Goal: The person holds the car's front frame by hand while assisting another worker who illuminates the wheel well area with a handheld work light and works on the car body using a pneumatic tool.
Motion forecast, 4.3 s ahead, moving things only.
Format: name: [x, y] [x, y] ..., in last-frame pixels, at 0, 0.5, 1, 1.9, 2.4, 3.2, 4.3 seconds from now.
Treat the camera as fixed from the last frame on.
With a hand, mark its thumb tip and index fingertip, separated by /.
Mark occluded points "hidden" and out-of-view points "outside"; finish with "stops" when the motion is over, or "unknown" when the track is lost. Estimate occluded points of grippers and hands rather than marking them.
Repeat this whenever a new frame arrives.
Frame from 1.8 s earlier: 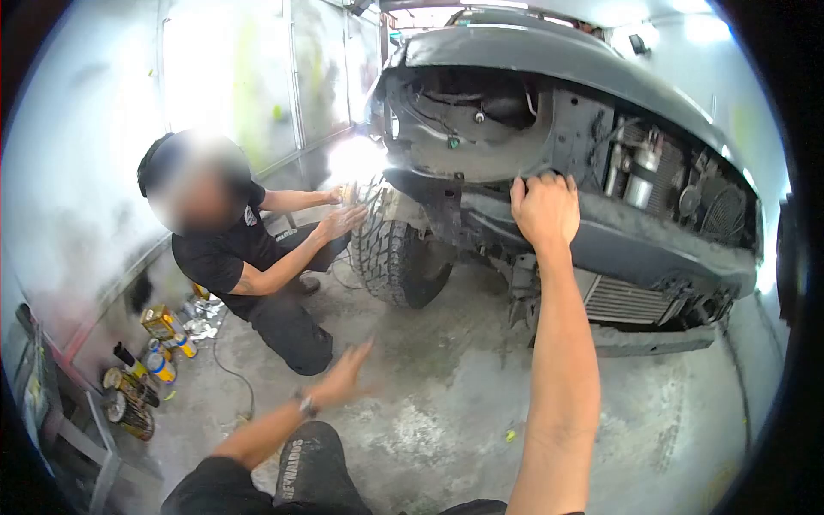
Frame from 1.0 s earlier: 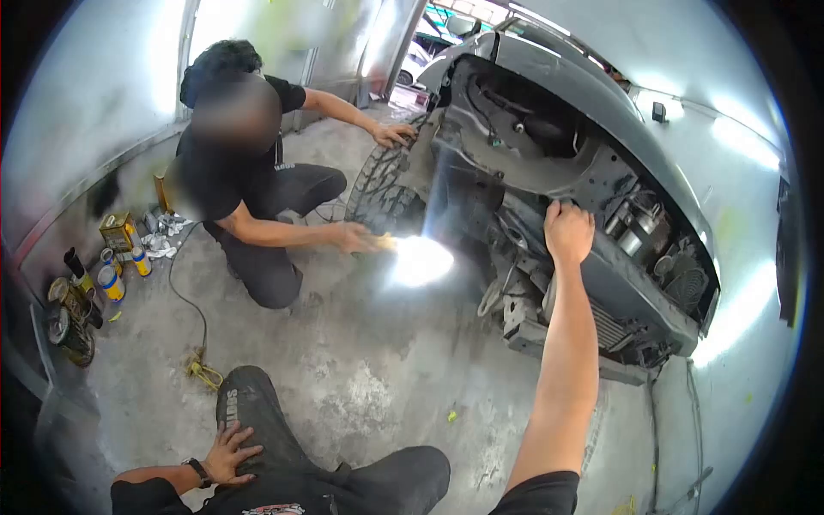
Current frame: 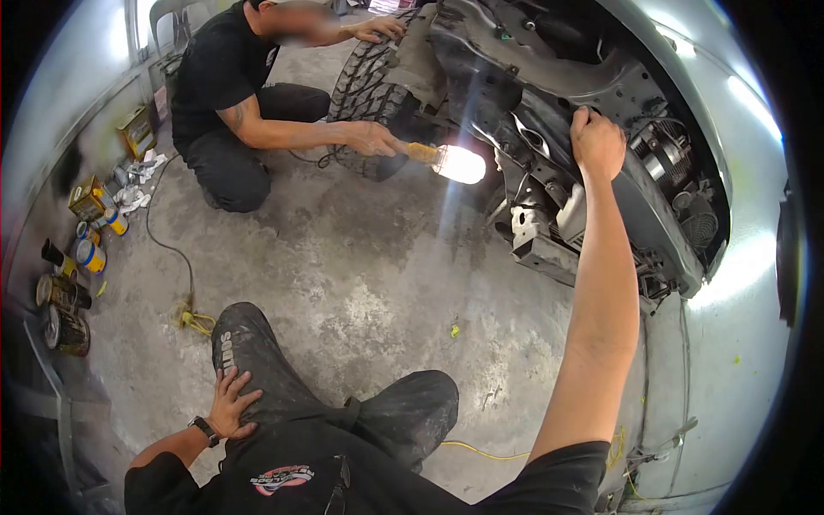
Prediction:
left hand: [258, 426]/[258, 395] [258, 423]/[259, 392] [301, 368]/[295, 357] [350, 409]/[355, 388] [355, 393]/[363, 373] [358, 383]/[366, 363] [354, 384]/[357, 367]
right hand: [586, 108]/[589, 123] [585, 109]/[588, 123] [581, 106]/[590, 120] [594, 105]/[610, 107] [610, 110]/[627, 105] [611, 118]/[618, 100] [595, 107]/[610, 108]

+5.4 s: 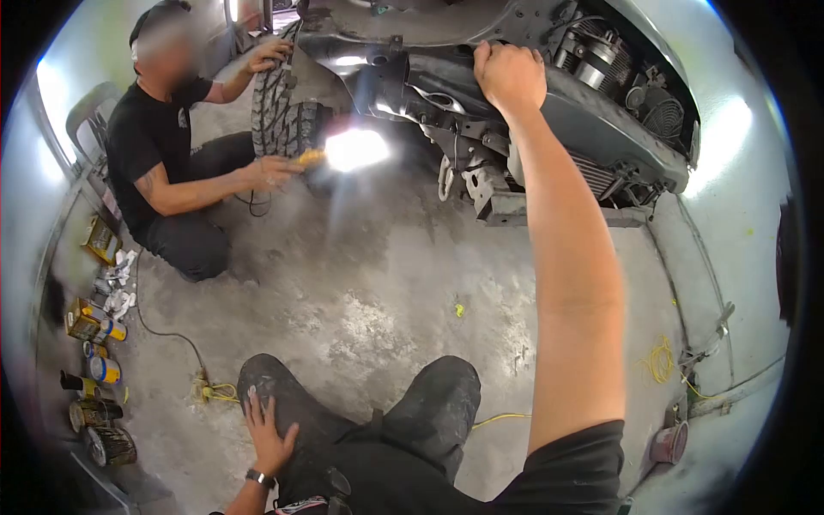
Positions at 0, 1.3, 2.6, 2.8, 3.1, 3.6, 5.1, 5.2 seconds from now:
left hand: [296, 428]/[273, 401] [307, 470]/[300, 447] [306, 468]/[298, 446] stops

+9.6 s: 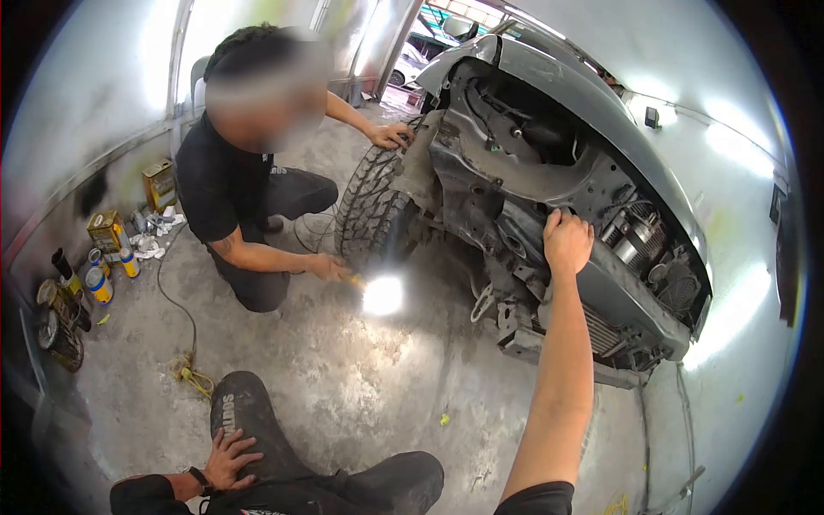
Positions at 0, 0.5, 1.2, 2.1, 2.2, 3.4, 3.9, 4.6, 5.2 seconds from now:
left hand: [257, 480]/[261, 459] [257, 481]/[260, 460] [258, 480]/[261, 461] [262, 481]/[268, 461] [265, 482]/[269, 461] [349, 256]/[358, 268] [441, 116]/[428, 87] [445, 118]/[435, 113] [442, 115]/[436, 120]

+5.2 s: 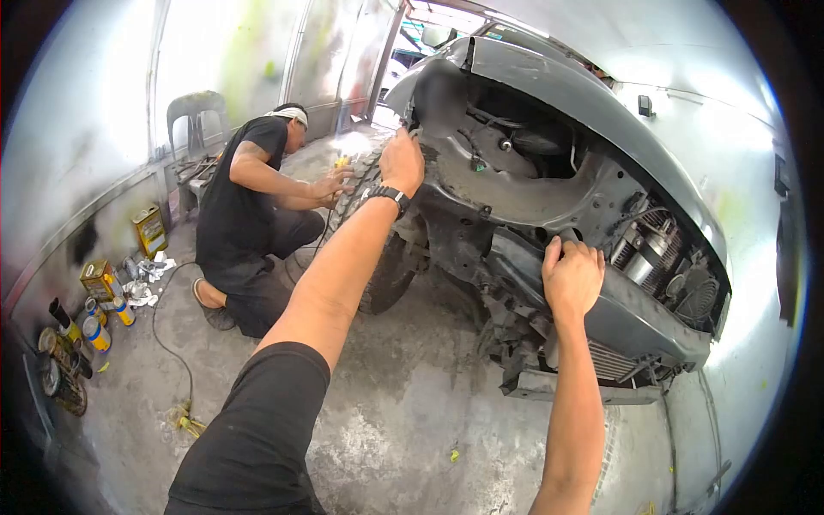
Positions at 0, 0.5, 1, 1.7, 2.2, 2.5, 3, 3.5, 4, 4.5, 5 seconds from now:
left hand: [413, 137]/[408, 144] [416, 137]/[409, 145] [418, 147]/[395, 140] [325, 505]/[324, 492] [274, 507]/[265, 478] outside/[247, 514] outside/[245, 514] stops

